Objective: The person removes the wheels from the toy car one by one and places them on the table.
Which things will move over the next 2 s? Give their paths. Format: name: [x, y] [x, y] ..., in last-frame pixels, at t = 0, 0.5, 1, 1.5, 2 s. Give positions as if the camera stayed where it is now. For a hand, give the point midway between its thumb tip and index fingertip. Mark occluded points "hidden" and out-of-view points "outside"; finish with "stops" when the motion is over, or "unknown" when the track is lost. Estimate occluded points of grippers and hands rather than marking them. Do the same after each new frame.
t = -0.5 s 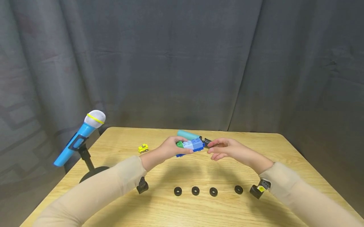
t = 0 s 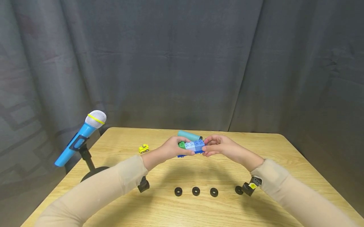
blue and green toy block car: [192, 148] [192, 148] [197, 146] [199, 152] [198, 157]
left hand: [195, 149] [196, 150] [190, 146] [192, 152] [191, 158]
right hand: [205, 148] [205, 148] [212, 145] [213, 153] [211, 159]

